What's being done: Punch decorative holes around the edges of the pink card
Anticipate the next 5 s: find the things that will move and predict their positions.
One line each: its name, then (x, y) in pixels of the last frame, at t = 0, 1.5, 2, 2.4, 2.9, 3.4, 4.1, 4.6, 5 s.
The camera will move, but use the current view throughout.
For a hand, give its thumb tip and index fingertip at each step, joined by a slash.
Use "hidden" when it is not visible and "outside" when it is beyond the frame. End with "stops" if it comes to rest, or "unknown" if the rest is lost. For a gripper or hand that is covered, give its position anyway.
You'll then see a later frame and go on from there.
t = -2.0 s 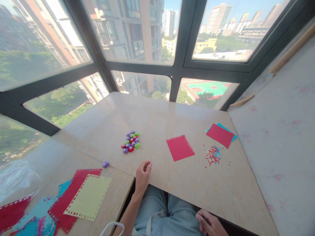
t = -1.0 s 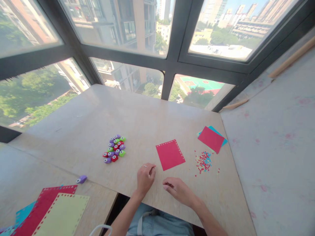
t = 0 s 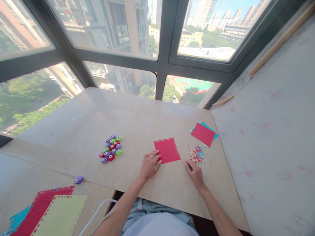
pink card with punched edges: (167, 150) (167, 150) (167, 150) (167, 150) (167, 150) (167, 150) (167, 149) (168, 159) (170, 164)
green craft punch: (119, 153) (119, 153) (123, 151) (123, 150) (123, 150) (131, 153) (144, 155) stops
left hand: (160, 161)/(161, 157) (121, 161)/(117, 153) (123, 160)/(120, 152) (123, 159)/(122, 153) (126, 155)/(121, 149) (132, 158)/(129, 151) (144, 158)/(143, 153) stops
right hand: (186, 164)/(184, 163) (191, 158)/(190, 157) (191, 157)/(190, 157) (190, 160)/(189, 159) (179, 171)/(177, 170) (177, 166)/(175, 163) (172, 156)/(178, 156) (176, 169)/(177, 170) (179, 179)/(180, 178)

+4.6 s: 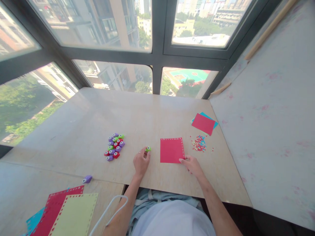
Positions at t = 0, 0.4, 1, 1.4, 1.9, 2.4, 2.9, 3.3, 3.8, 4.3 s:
pink card with punched edges: (172, 150) (174, 155) (174, 161) (166, 161) (164, 161) (163, 161) (161, 158) (165, 160) (170, 161) (171, 162)
green craft punch: (148, 149) (148, 149) (148, 150) (148, 150) (152, 151) (153, 151) stops
left hand: (148, 152)/(147, 148) (148, 152)/(147, 148) (148, 153)/(147, 148) (149, 153)/(147, 148) (151, 154)/(151, 149) (153, 154)/(153, 150) (153, 154)/(153, 150) stops
right hand: (180, 159)/(181, 160) (184, 167)/(185, 167) (186, 178)/(187, 177) (183, 162)/(183, 160) (178, 159)/(178, 155) (176, 155)/(175, 154) (172, 155)/(171, 157) (172, 156)/(173, 159) (178, 159)/(177, 159) (178, 159)/(176, 158)

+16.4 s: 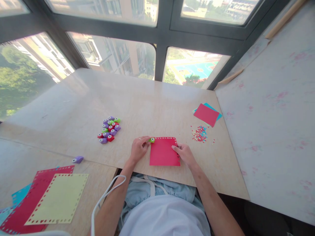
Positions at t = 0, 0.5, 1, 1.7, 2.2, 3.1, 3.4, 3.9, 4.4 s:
left hand: (150, 143)/(152, 139) (148, 139)/(146, 135) (154, 137)/(146, 145) (154, 137)/(147, 144) (155, 139)/(147, 144) (155, 139)/(150, 143) (155, 139)/(150, 144) (155, 139)/(150, 143) (154, 140)/(152, 146)

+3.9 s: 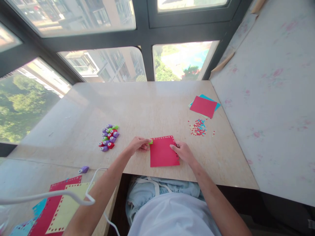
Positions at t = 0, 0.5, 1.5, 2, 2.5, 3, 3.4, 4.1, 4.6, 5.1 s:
green craft punch: (151, 142) (152, 144) (152, 143) (152, 142) (148, 142) (209, 148) (222, 152) (232, 147) stops
left hand: (152, 140)/(148, 145) (152, 141)/(150, 147) (152, 140)/(150, 146) (152, 139)/(149, 139) (151, 143)/(148, 141) (209, 152)/(207, 148) (221, 155)/(218, 153) (228, 159)/(232, 153) (139, 139)/(139, 137) (117, 149)/(106, 146)
right hand: (171, 145)/(173, 150) (173, 145)/(173, 148) (177, 146)/(176, 148) (174, 142)/(173, 144) (175, 142)/(175, 146) (174, 145)/(173, 143) (176, 147)/(174, 149) (177, 147)/(174, 148) (176, 148)/(174, 149) (175, 149)/(175, 151)

